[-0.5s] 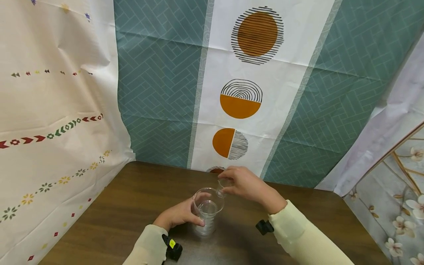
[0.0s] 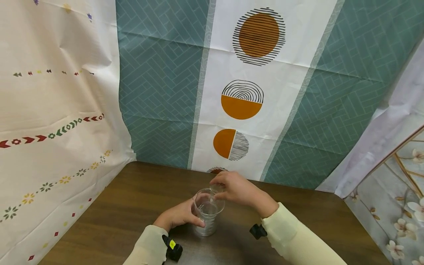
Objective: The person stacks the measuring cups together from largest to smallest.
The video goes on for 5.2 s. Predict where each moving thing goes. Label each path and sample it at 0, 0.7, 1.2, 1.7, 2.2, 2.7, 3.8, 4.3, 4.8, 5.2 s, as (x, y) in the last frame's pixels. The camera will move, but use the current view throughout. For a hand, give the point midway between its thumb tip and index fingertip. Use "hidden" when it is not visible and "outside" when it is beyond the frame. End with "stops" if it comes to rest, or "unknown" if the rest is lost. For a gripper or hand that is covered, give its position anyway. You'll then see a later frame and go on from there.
small clear measuring cup: (217, 194) (210, 202) (207, 204) (207, 205) (206, 206) (205, 208) (206, 210) stops
right hand: (210, 193) (206, 199) (204, 202) (202, 205) (202, 208) stops

